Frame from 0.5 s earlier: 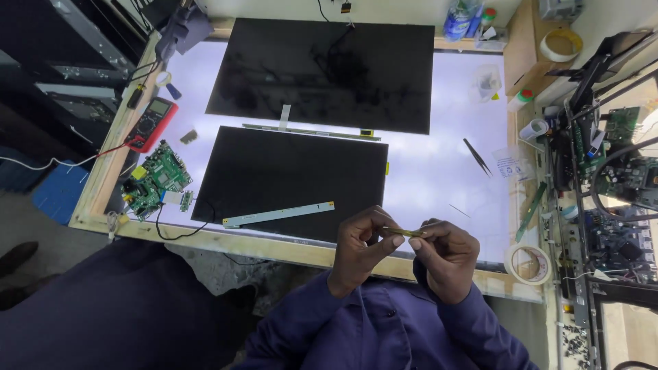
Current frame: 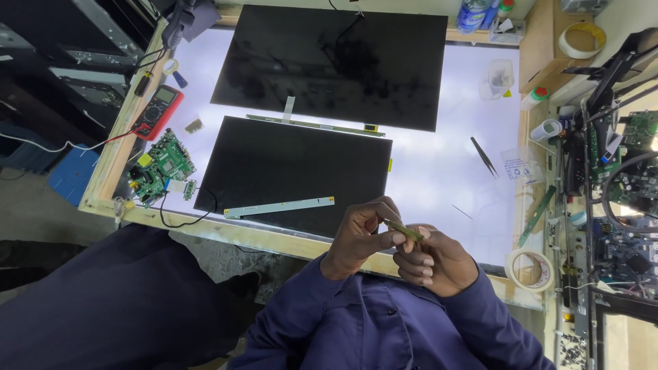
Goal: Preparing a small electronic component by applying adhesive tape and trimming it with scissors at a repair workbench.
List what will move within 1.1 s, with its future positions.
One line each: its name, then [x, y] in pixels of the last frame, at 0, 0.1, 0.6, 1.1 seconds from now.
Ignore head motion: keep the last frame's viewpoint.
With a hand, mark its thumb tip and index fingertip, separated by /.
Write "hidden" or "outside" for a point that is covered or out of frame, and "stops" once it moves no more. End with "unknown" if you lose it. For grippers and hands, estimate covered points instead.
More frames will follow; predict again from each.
small green circuit board: [403, 230] [411, 239] [431, 245] [495, 109]
left hand: [407, 235]/[403, 229] [413, 245]/[408, 239] [415, 249]/[416, 226] [341, 214]/[347, 213]
right hand: [420, 230]/[407, 250] [423, 237]/[415, 259] [437, 246]/[441, 264] [507, 125]/[528, 138]

